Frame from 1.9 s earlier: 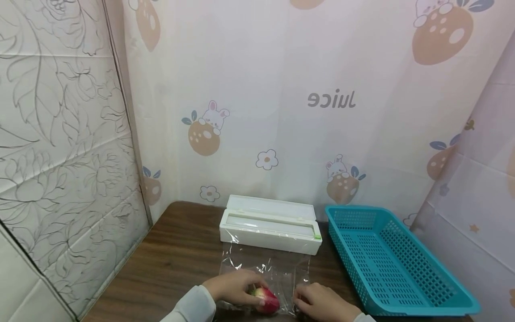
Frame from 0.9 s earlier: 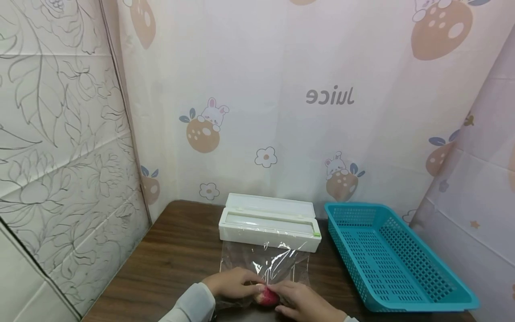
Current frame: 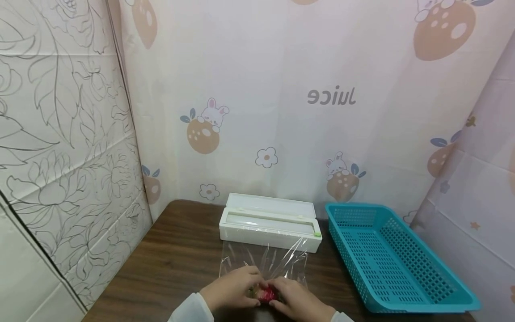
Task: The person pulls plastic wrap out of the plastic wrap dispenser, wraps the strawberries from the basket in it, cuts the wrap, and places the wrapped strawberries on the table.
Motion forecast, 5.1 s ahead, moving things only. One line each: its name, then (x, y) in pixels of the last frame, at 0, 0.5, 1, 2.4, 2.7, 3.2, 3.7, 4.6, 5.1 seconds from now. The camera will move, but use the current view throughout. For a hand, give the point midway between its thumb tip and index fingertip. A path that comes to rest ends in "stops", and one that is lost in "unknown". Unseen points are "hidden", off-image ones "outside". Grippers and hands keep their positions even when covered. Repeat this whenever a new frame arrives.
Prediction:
red and yellow strawberry: (265, 293) (264, 288) (266, 284) (265, 278) (266, 274) (265, 270) (267, 266) (265, 259) (267, 256)
clear plastic wrap sheet: (264, 267) (264, 265) (264, 263) (265, 261) (266, 258) (266, 258) (266, 255) stops
left hand: (270, 297) (271, 290) (272, 279) (272, 271) (272, 277) (272, 275) (271, 269) (272, 256) (271, 253)
right hand: (274, 297) (274, 292) (278, 285) (273, 283) (274, 278) (274, 272) (278, 271) (275, 263) (276, 260)

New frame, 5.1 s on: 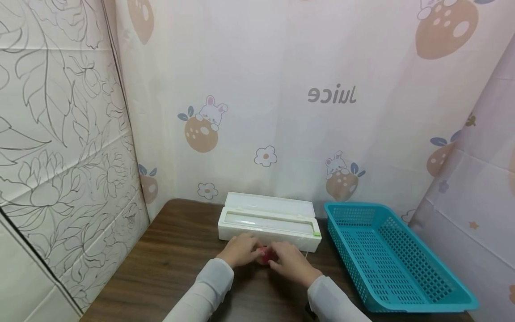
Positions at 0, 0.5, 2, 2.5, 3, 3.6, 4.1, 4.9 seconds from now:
left hand: (271, 253) (268, 252) (254, 245) (240, 229) (232, 216) stops
right hand: (275, 259) (276, 257) (278, 255) (279, 256) (280, 256) (291, 252) (315, 230) (317, 234)

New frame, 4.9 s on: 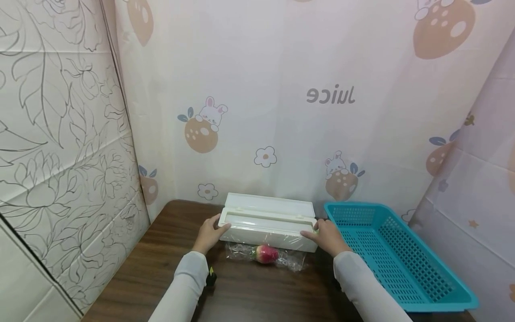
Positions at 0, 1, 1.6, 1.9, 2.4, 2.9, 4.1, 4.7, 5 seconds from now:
green dispenser slide cutter: (315, 230) (314, 233) (313, 232) (311, 232) (309, 232) (300, 231) hidden hidden hidden
right hand: (317, 234) (318, 238) (317, 237) (316, 237) (315, 238) (310, 236) (306, 233) (302, 233) (298, 233)

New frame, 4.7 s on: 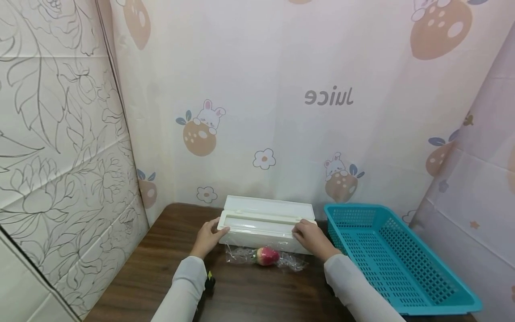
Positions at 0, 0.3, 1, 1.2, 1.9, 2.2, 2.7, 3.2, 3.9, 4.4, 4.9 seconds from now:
right hand: (302, 235) (298, 235) (294, 235) (293, 235) (289, 237) (289, 237) (288, 237) (285, 236) (281, 234) stops

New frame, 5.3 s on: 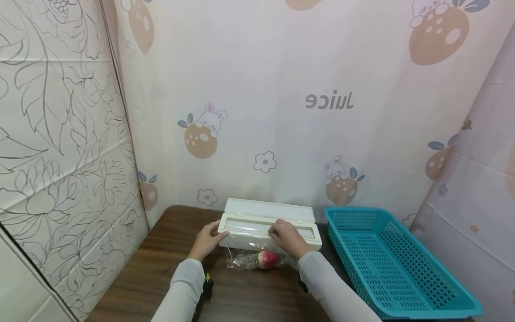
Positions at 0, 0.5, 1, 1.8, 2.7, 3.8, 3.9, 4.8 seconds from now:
right hand: (277, 236) (274, 238) (272, 237) (265, 234) (259, 234) (248, 231) (247, 231) (239, 230)

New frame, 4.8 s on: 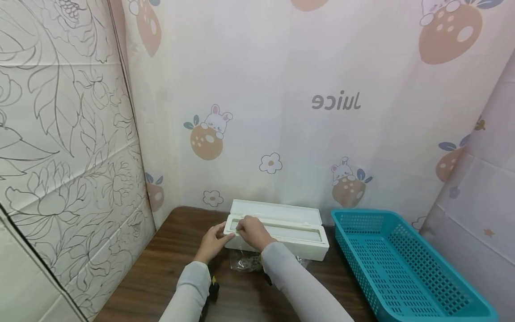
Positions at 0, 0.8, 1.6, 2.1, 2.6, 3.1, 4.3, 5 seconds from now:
clear plastic wrap sheet: (248, 263) (248, 263) (248, 263) (248, 263) (248, 263) (248, 263) (274, 264) (275, 263)
left hand: (237, 229) (237, 229) (237, 229) (238, 229) (236, 231) (236, 234) (273, 260) (275, 263)
right hand: (245, 231) (241, 232) (236, 231) (235, 231) (241, 232) (274, 234) (281, 261) (281, 264)

